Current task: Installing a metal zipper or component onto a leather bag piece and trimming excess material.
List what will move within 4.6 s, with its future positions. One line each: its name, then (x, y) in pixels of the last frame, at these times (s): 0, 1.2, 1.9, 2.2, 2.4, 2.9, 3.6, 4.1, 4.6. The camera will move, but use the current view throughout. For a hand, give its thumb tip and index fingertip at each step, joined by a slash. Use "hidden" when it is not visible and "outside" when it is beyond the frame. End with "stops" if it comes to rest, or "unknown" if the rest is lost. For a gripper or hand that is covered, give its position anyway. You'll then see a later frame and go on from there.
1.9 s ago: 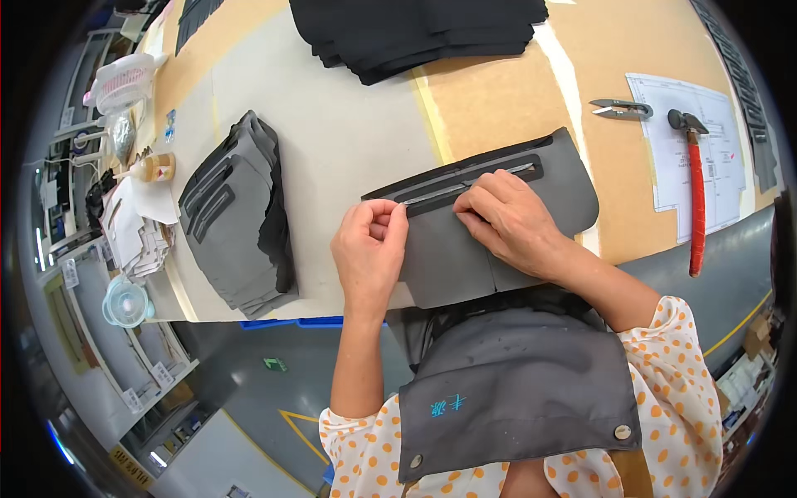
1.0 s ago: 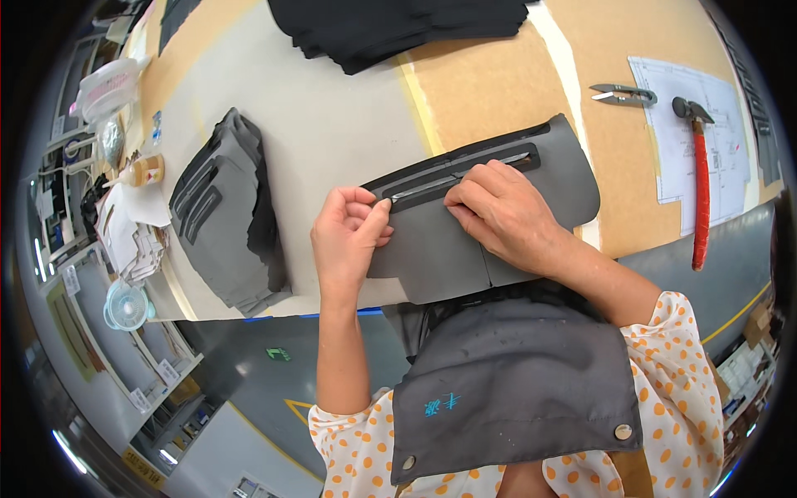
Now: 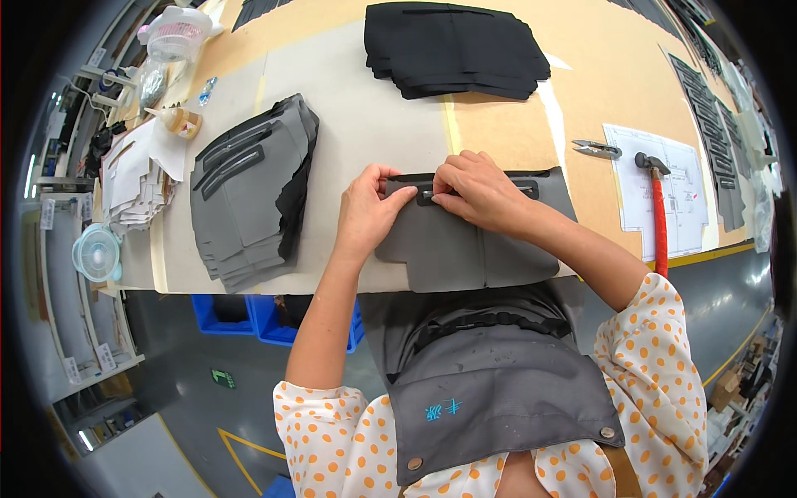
grey leather panel with zipper slot: (476, 229) (460, 236) stops
left hand: (410, 190)/(398, 178) (408, 230)/(414, 212) (410, 234)/(413, 209) (409, 235)/(412, 210) (409, 235)/(412, 210) (401, 233)/(413, 206) (388, 238)/(406, 212) (407, 232)/(416, 204) (407, 235)/(420, 205)
right hand: (439, 200)/(442, 192) (445, 215)/(446, 205) (448, 218)/(427, 204) (451, 222)/(427, 206) (451, 225)/(427, 206) (450, 227)/(427, 206) (451, 227)/(422, 207) (447, 225)/(428, 208) (462, 224)/(440, 209)

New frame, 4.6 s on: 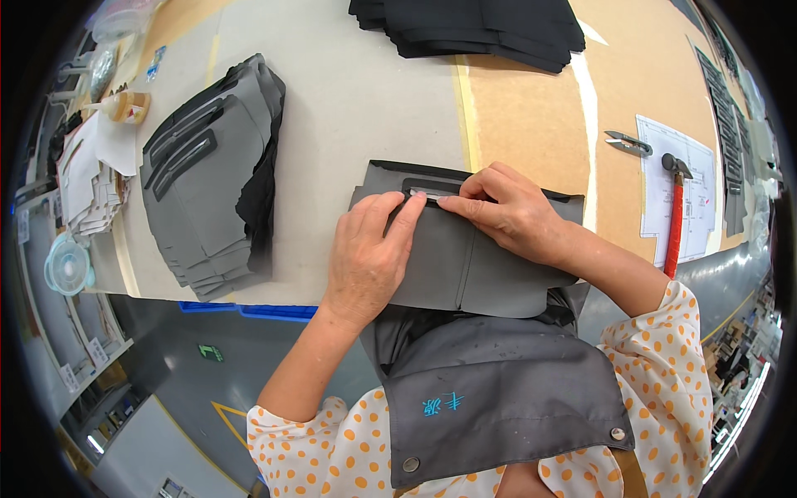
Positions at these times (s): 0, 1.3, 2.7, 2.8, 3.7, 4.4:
left hand: (402, 228)/(420, 195) (418, 240)/(441, 207) (439, 257)/(463, 222) (440, 256)/(465, 222) unknown
right hand: (469, 216)/(446, 200) (486, 224)/(463, 207) (494, 224)/(488, 211) (495, 225)/(489, 213) (505, 243)/(482, 219) (499, 243)/(483, 220)

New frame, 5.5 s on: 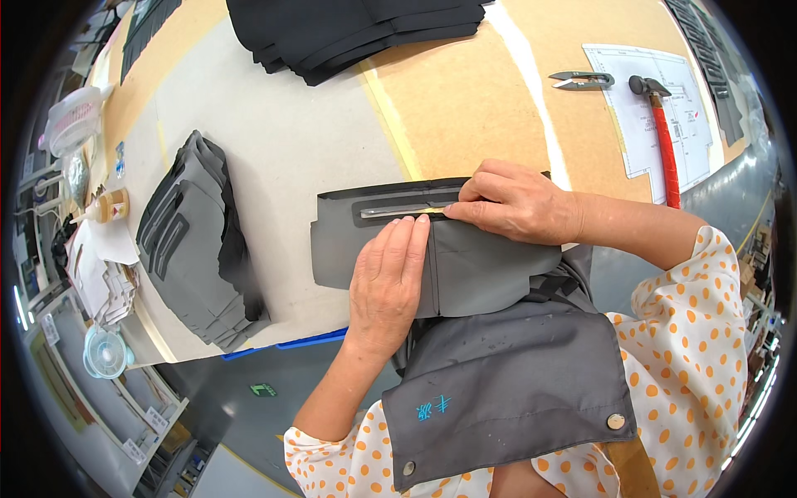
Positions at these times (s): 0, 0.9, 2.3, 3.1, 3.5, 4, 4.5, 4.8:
left hand: (405, 257)/(424, 218) (412, 262)/(439, 221) (437, 265)/(454, 222) (457, 266)/(465, 221) (463, 267)/(472, 224) (466, 269)/(484, 223) (476, 271)/(492, 228) (479, 273)/(489, 230)
right hand: (477, 219)/(453, 211) (480, 220)/(461, 212) (503, 227)/(475, 219) (511, 226)/(496, 220) (516, 227)/(504, 220) (522, 230)/(507, 220) (533, 234)/(507, 222) (536, 240)/(508, 227)

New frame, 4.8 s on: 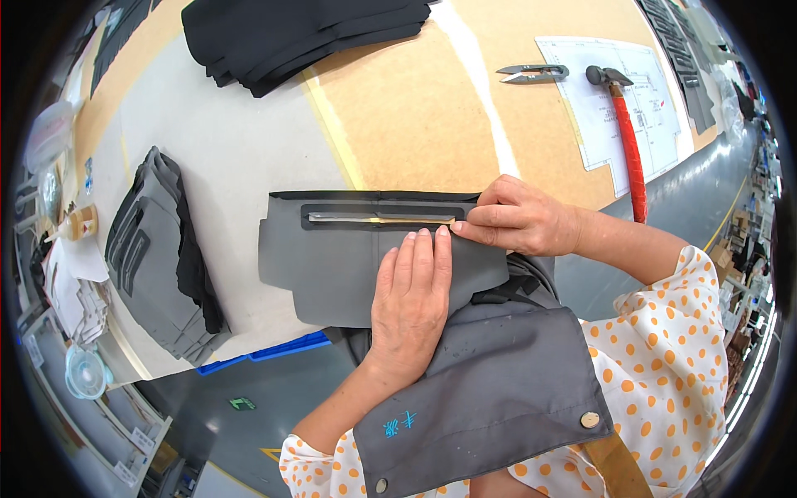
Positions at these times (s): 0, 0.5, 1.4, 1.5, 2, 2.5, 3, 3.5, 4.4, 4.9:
grey leather panel with zipper slot: (380, 255) (379, 256) (382, 255) (380, 255) (379, 251) (343, 247) (335, 197) (356, 190) (370, 187) (367, 183)
left hand: (433, 275)/(440, 232) (430, 276)/(438, 233) (367, 272)/(379, 227) (350, 271)/(357, 222) (335, 274)/(354, 220) (295, 254)/(290, 219) (297, 166)/(329, 143) (286, 245)/(288, 223) (331, 275)/(328, 248) (329, 281)/(324, 250)
right hand: (492, 239)/(459, 227) (494, 241)/(463, 227) (474, 237)/(455, 226) (473, 235)/(453, 226) (473, 228)/(452, 221) (406, 229)/(387, 218) (398, 276)/(392, 268) (363, 240)/(367, 236) (358, 239)/(343, 235) (375, 251)/(342, 241)

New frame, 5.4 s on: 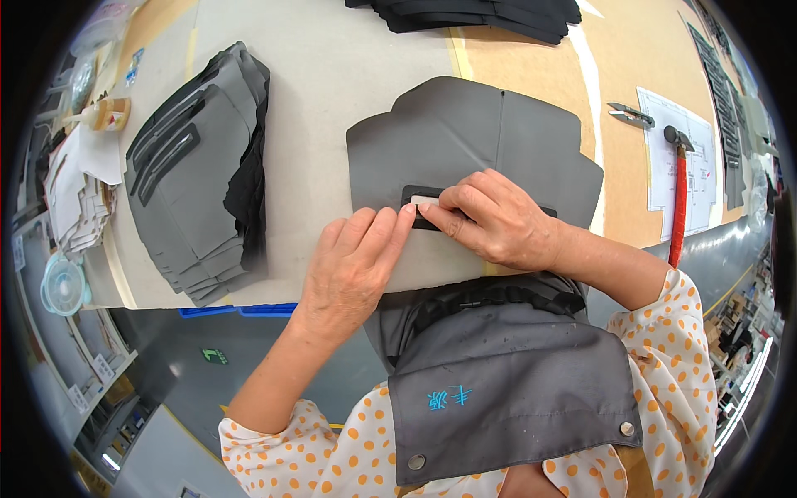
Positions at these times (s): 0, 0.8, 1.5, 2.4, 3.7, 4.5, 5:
left hand: (378, 249)/(407, 208) (388, 244)/(409, 206) (392, 248)/(424, 212) (407, 257)/(441, 217) (425, 263)/(462, 220) (437, 267)/(475, 228) (440, 269)/(470, 233)
right hand: (453, 227)/(431, 203) (444, 220)/(429, 205) (472, 219)/(444, 212) (486, 225)/(463, 212) (499, 229)/(481, 218) (507, 229)/(493, 220) (512, 241)/(493, 223)

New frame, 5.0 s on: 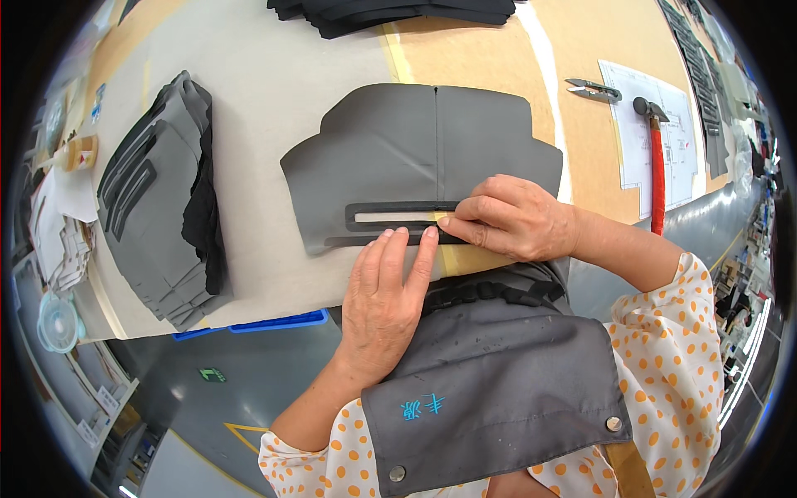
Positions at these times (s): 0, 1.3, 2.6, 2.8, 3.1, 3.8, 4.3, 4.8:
left hand: (403, 272)/(428, 233) (394, 268)/(422, 228) (396, 273)/(437, 228) (398, 272)/(439, 230) (420, 268)/(443, 227) (446, 264)/(457, 225) (455, 268)/(468, 227) (463, 271)/(476, 229)
right hand: (475, 236)/(450, 220) (464, 237)/(444, 221) (483, 234)/(465, 221) (485, 237)/(462, 224) (491, 235)/(470, 222) (504, 236)/(482, 224) (507, 231)/(492, 225) (523, 238)/(503, 222)

